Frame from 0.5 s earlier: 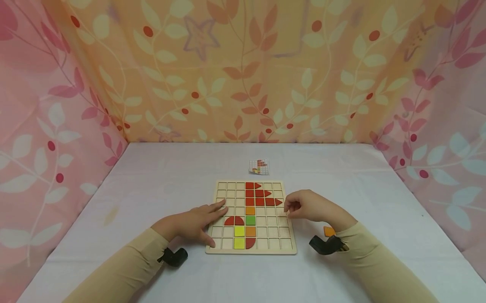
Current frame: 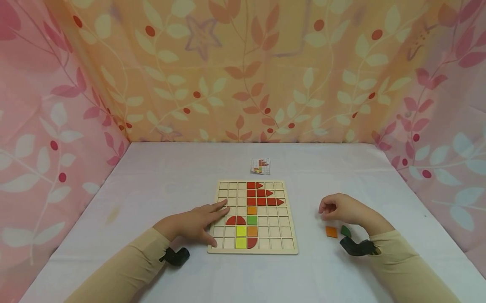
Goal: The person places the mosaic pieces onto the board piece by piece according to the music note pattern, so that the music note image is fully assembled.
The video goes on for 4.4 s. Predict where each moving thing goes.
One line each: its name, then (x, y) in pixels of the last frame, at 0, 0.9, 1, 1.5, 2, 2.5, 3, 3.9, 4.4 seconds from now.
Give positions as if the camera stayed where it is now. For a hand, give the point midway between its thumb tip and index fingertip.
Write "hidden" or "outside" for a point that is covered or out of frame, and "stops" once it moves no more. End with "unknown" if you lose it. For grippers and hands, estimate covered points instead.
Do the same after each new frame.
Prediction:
orange square mosaic piece: (331, 231) (331, 231) (331, 232) (295, 220) (257, 218) (233, 224) (231, 231) stops
right hand: (321, 218) (334, 234) (333, 232) (297, 219) (256, 219) (233, 224) (231, 229) (269, 213) (320, 212)

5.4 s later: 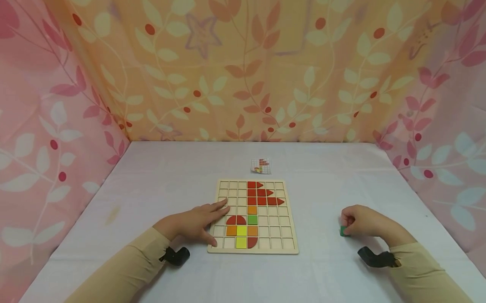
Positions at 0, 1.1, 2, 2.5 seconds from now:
green quarter-circle mosaic piece: (343, 231) (271, 227) (230, 239) (230, 240)
right hand: (346, 232) (270, 228) (226, 239) (225, 241)

